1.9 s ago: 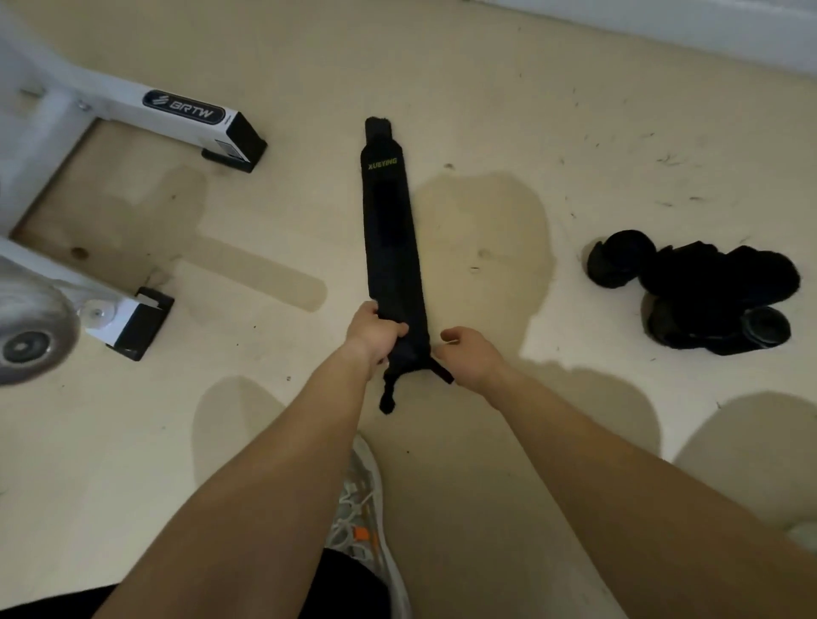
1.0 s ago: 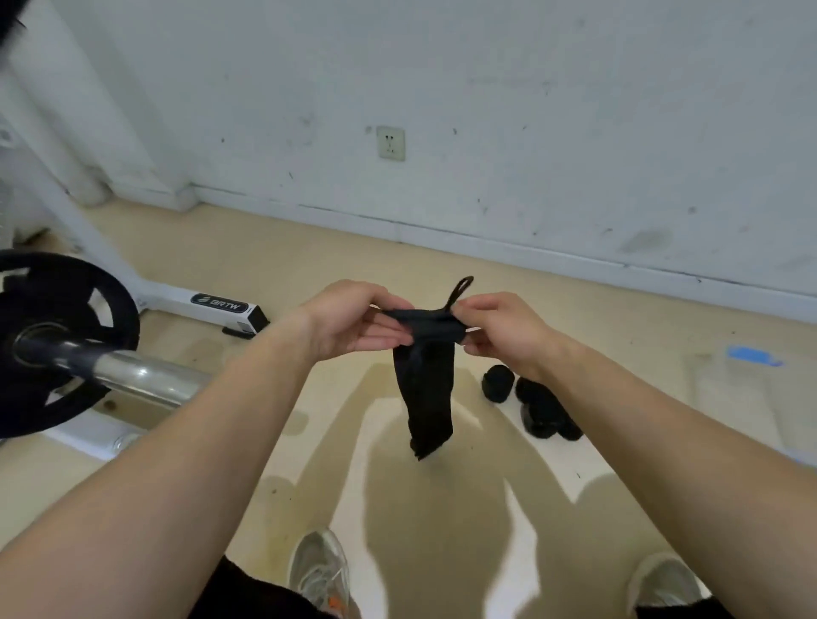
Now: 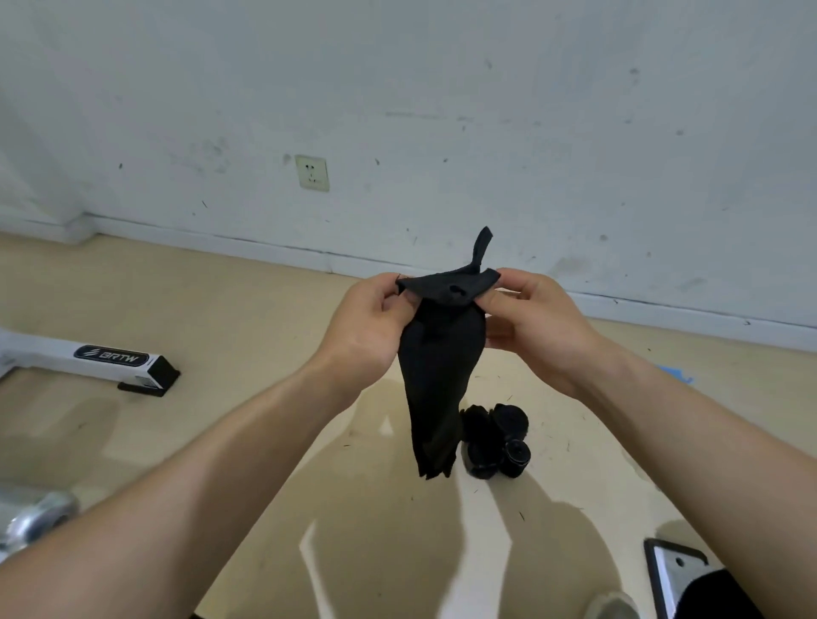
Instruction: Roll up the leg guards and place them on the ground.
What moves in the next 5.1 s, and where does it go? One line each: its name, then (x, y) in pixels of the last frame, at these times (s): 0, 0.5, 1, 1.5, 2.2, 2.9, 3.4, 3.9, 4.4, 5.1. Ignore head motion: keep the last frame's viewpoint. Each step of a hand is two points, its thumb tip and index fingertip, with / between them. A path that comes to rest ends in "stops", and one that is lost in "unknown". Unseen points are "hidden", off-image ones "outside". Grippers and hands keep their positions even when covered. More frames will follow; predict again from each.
black leg guard wraps: (440, 355) (441, 362) (428, 366) (431, 393) (428, 389) (428, 380) (423, 410) (422, 392) (424, 419) (411, 404)
left hand: (409, 293)/(432, 299) (410, 289)/(409, 281) (403, 285)/(424, 295) (423, 316)/(406, 292) (410, 316)/(419, 295) (419, 324)/(427, 302) (427, 331)/(424, 313) (417, 327)/(419, 316) (414, 303)/(429, 327) (424, 335)/(423, 320)
right hand: (469, 292)/(457, 295) (454, 284)/(459, 306) (455, 307)/(434, 297) (443, 308)/(435, 304) (456, 289)/(433, 275) (440, 300)/(431, 295) (439, 319)/(446, 308) (446, 311)/(439, 310) (446, 334)/(441, 322) (446, 312)/(448, 318)

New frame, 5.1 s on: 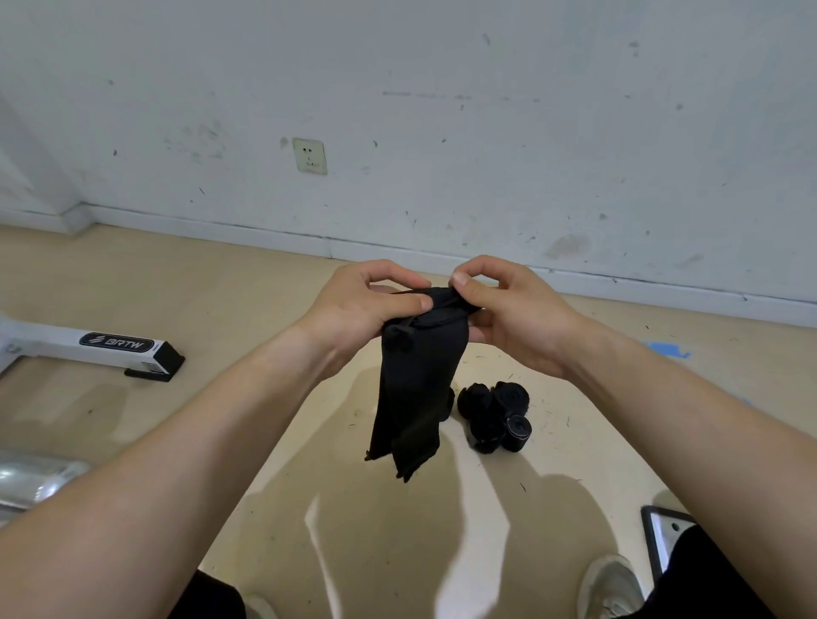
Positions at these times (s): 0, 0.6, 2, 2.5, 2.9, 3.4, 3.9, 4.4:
black leg guard wraps: (417, 373) (430, 374) (408, 375) (436, 385) (393, 386) (434, 376) (409, 385) (414, 385)
left hand: (429, 306)/(427, 292) (405, 287)/(419, 287) (430, 312)/(425, 295) (427, 315)/(413, 293) (424, 317)/(417, 293) (424, 288)/(432, 296) (424, 304)/(409, 287) (419, 318)/(425, 321)
right hand: (450, 283)/(452, 289) (446, 309)/(449, 291) (427, 296)/(427, 303) (435, 310)/(433, 302) (437, 296)/(435, 305) (436, 309)/(444, 295) (436, 296)/(428, 295) (433, 316)/(430, 295)

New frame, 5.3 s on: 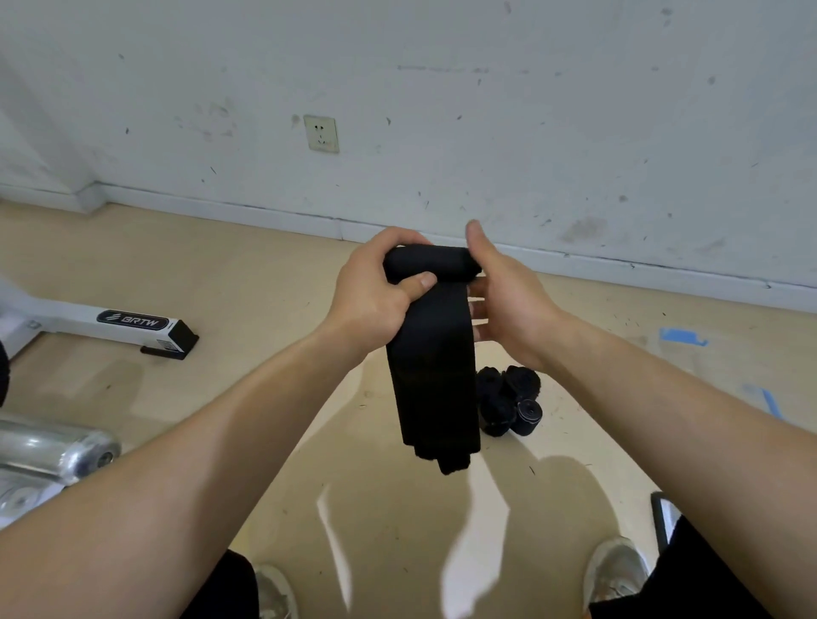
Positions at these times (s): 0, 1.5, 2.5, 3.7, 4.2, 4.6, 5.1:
black leg guard wraps: (433, 351) (425, 351) (439, 351) (424, 359) (434, 350) (449, 364) (437, 358)
left hand: (426, 276)/(426, 248) (441, 291)/(436, 286) (422, 303)/(437, 299) (390, 254)/(399, 274) (424, 274)/(406, 254) (440, 293)/(426, 265) (436, 260)/(443, 283)
right hand: (460, 229)/(433, 265) (446, 268)/(442, 265) (458, 276)/(458, 268) (424, 294)/(414, 295) (446, 245)/(422, 279) (448, 250)/(432, 281) (446, 269)/(430, 278)

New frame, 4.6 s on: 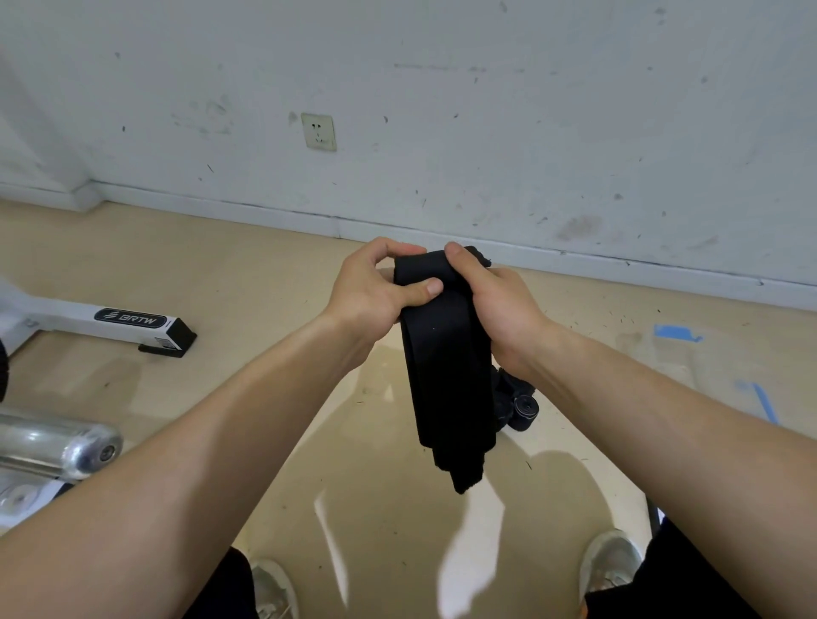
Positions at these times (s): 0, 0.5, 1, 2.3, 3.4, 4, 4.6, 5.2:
black leg guard wraps: (447, 357) (435, 352) (434, 363) (421, 338) (418, 361) (420, 362) (416, 362) (418, 371)
left hand: (438, 288)/(424, 260) (433, 255)/(440, 278) (426, 272)/(414, 257) (407, 274)/(392, 242) (398, 302)/(405, 292) (412, 302)/(410, 298) (392, 302)/(409, 304) (406, 260)/(423, 302)
right hand: (445, 245)/(430, 276) (444, 265)/(428, 274) (449, 249)/(424, 281) (428, 263)/(418, 287) (447, 272)/(430, 293) (446, 279)/(446, 282) (442, 301)/(451, 278) (444, 313)/(449, 288)

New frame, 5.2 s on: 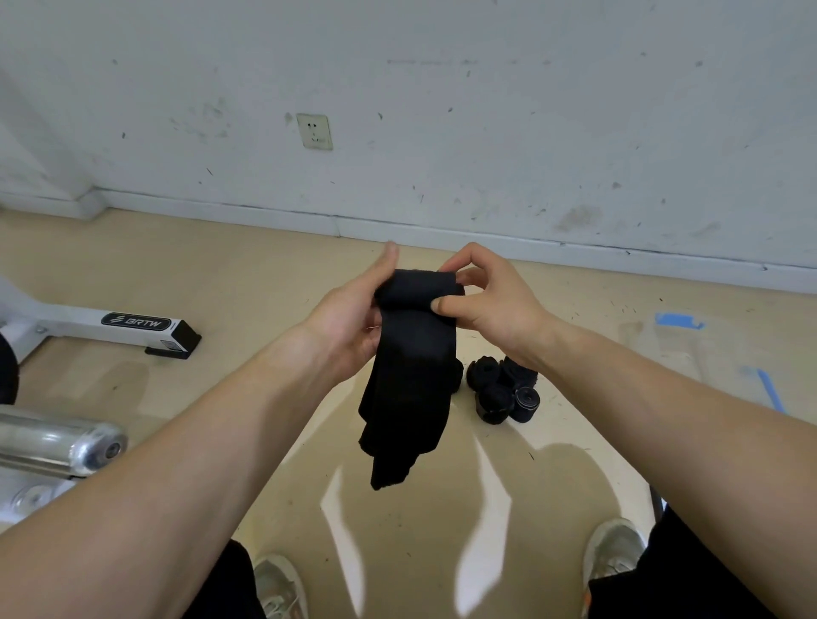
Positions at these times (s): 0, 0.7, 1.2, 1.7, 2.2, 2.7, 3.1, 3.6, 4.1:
black leg guard wraps: (412, 364) (414, 358) (412, 335) (427, 333) (424, 345) (411, 345) (414, 349) (419, 340) (422, 337)
left hand: (397, 254)/(416, 296) (394, 262)/(403, 276) (399, 268)/(383, 259) (421, 287)/(403, 258) (419, 259)/(431, 284) (396, 246)/(406, 274) (410, 271)/(382, 259) (425, 291)/(401, 254) (434, 298)/(420, 309)
right hand: (436, 306)/(441, 281) (414, 302)/(414, 298) (413, 294)/(393, 314) (442, 249)/(417, 273) (432, 269)/(431, 273) (408, 294)/(413, 299) (403, 314)/(403, 305) (429, 249)/(403, 276) (428, 261)/(414, 282)

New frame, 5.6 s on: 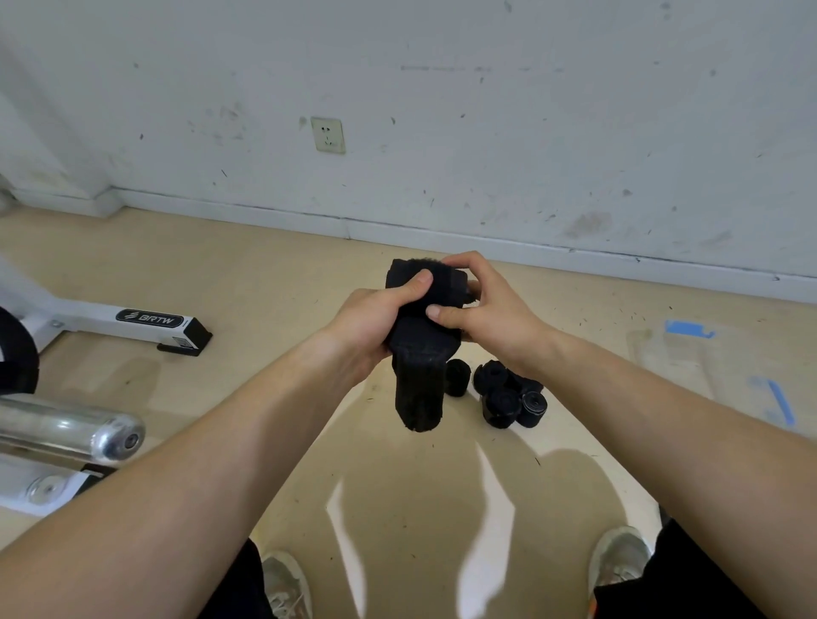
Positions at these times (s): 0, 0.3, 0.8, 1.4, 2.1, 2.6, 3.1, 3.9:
black leg guard wraps: (424, 329) (422, 320) (434, 310) (434, 299) (417, 303) (400, 292) (430, 296) (429, 289)
left hand: (431, 276)/(433, 296) (438, 284)/(427, 278) (436, 310)/(439, 321) (425, 319)/(430, 315) (415, 270)/(420, 293) (401, 271)/(404, 286) (430, 284)/(431, 295) (428, 256)/(416, 271)
right hand: (429, 309)/(434, 270) (438, 267)/(431, 275) (451, 263)/(447, 268) (434, 290)/(448, 263) (422, 308)/(423, 258) (414, 318)/(414, 313) (441, 283)/(447, 278) (436, 264)/(439, 258)

